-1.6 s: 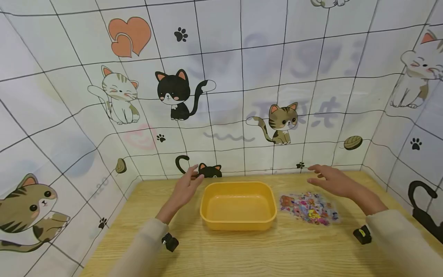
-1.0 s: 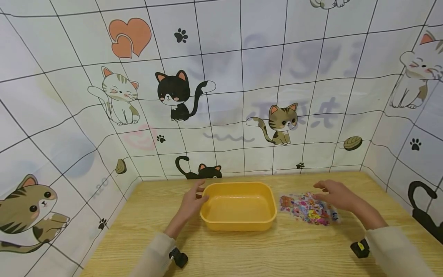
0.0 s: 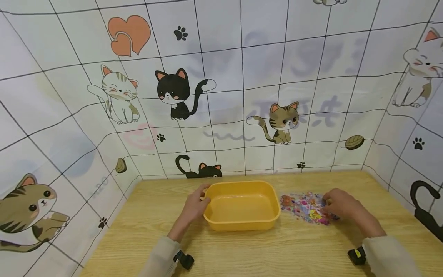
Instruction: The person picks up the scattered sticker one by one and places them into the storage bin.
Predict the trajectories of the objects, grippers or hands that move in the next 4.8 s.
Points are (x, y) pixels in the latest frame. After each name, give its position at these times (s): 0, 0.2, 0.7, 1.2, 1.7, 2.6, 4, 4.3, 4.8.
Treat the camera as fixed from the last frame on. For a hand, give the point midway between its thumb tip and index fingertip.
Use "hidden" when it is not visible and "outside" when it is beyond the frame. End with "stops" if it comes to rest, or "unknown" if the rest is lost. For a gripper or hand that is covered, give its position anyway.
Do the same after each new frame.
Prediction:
clear sticker sheet with yellow cartoon figure: (315, 209) (315, 208) (315, 209) (316, 208) (317, 201) (314, 187) (306, 181) (301, 180) (294, 178)
right hand: (325, 206) (325, 206) (325, 204) (329, 208) (333, 197) (329, 185) (323, 178) (318, 177) (310, 175)

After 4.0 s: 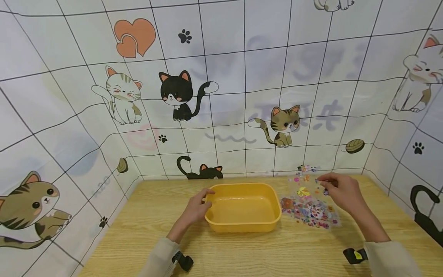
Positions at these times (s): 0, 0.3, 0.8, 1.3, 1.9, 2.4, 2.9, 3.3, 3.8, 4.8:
clear sticker sheet with yellow cartoon figure: (306, 183) (301, 182) (294, 180) (278, 184) (261, 189) (250, 195) (244, 201) (242, 203) (238, 206) (239, 211)
right hand: (323, 181) (318, 180) (311, 178) (294, 180) (275, 185) (262, 190) (251, 194) (249, 195) (249, 199) (252, 206)

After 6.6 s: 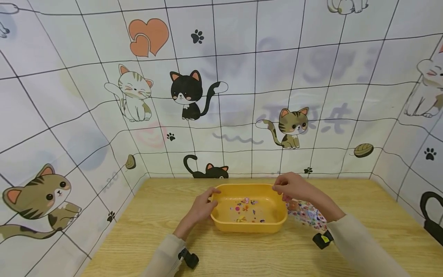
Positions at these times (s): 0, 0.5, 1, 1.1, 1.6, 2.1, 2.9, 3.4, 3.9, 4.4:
right hand: (276, 191) (297, 189) (314, 198) (317, 199) (328, 203) (333, 209) (332, 213) (332, 211) (332, 211) (334, 206)

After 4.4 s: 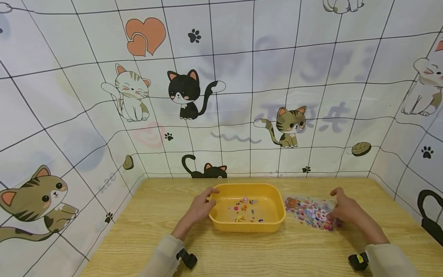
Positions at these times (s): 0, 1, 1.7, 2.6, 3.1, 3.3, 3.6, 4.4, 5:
clear sticker sheet with small colorful gems: (318, 212) (318, 210) (319, 199) (318, 192) (316, 190) (315, 190) (314, 189) (313, 188) (311, 187)
right hand: (333, 205) (330, 205) (334, 193) (332, 188) (330, 186) (330, 185) stops

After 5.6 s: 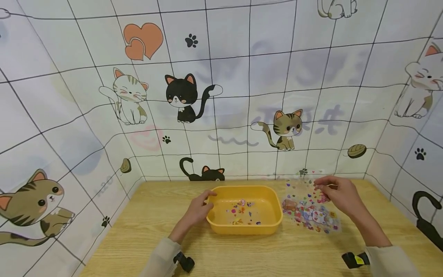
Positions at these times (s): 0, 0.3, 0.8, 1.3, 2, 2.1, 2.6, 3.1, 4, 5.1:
clear sticker sheet with small colorful gems: (305, 189) (302, 188) (295, 186) (287, 184) (271, 186) (267, 186) (254, 193) (245, 203) (239, 208) (240, 212)
right hand: (320, 184) (317, 184) (309, 180) (300, 179) (280, 181) (276, 180) (261, 186) (250, 193) (247, 194) (253, 200)

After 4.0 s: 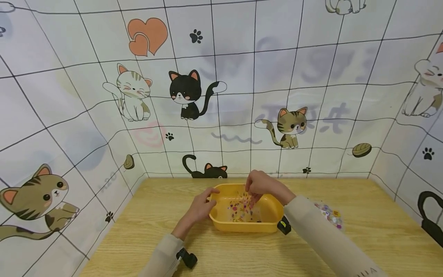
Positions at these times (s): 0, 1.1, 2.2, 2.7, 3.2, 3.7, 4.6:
right hand: (250, 192) (256, 198) (257, 204) (257, 202) (259, 200) (269, 189) (306, 191)

